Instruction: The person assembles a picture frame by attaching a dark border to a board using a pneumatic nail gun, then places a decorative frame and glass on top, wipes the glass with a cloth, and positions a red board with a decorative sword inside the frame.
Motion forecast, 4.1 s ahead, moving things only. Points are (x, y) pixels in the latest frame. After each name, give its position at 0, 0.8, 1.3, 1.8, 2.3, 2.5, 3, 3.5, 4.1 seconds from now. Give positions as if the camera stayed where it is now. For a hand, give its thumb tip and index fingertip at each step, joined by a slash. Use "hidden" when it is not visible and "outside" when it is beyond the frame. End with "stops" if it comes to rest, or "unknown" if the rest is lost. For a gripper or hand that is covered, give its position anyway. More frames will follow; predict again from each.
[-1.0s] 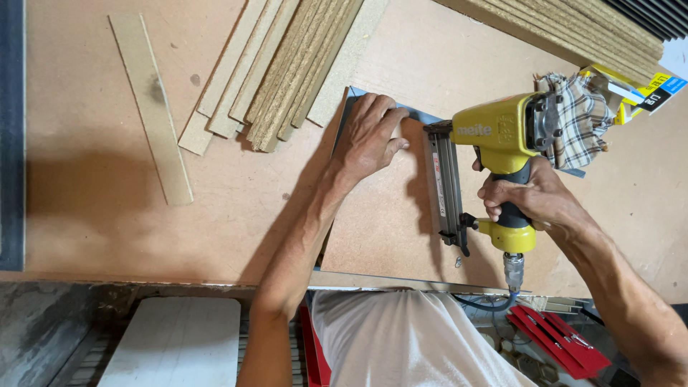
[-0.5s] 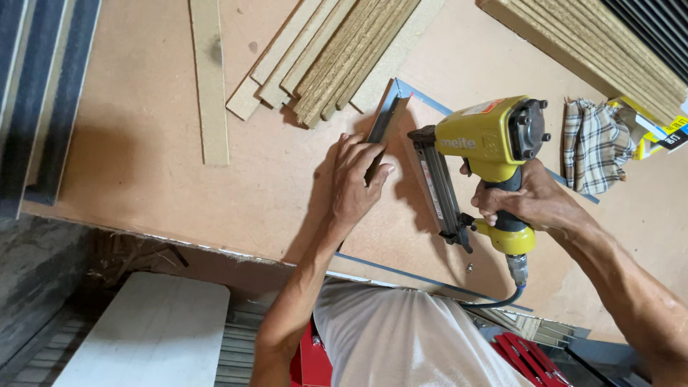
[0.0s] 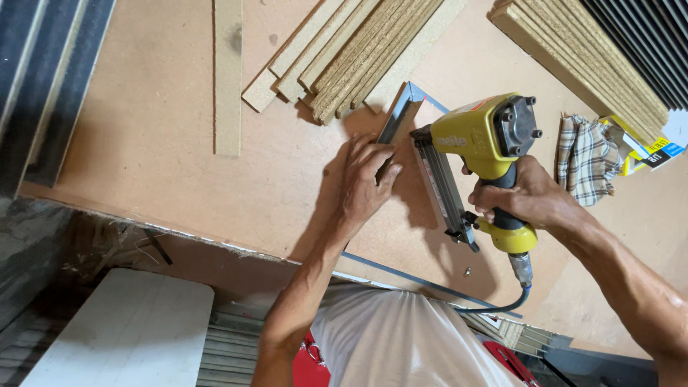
yellow pneumatic nail gun: (486, 157) (449, 224) (454, 225) (462, 282) (446, 286) (444, 292) (486, 328) (495, 336) (510, 352)
left hand: (400, 165)/(395, 152) (368, 224)/(361, 209) (368, 219)/(359, 203) (361, 247)/(352, 204) (367, 235)/(378, 226) (368, 234)/(380, 226) (405, 262)/(418, 246) (419, 270)/(440, 264) (435, 282)/(448, 266)
right hand: (480, 202)/(469, 177) (446, 266)/(432, 233) (456, 272)/(444, 241) (460, 315)/(450, 290) (441, 316)/(433, 292) (438, 322)/(432, 296) (470, 352)/(472, 327) (476, 361)/(476, 332) (491, 375)/(492, 346)

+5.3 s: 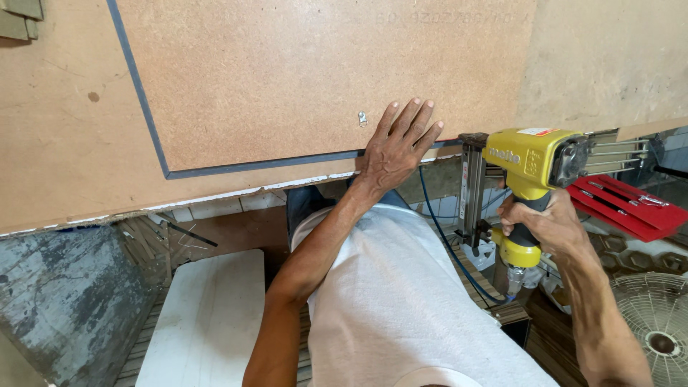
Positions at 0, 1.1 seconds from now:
yellow pneumatic nail gun: (525, 177) (592, 60)
board with dark border frame: (331, 65) (341, 39)
left hand: (422, 141)/(441, 125) (160, 38)/(95, 41)
right hand: (508, 215)/(502, 190) (483, 57)/(496, 45)

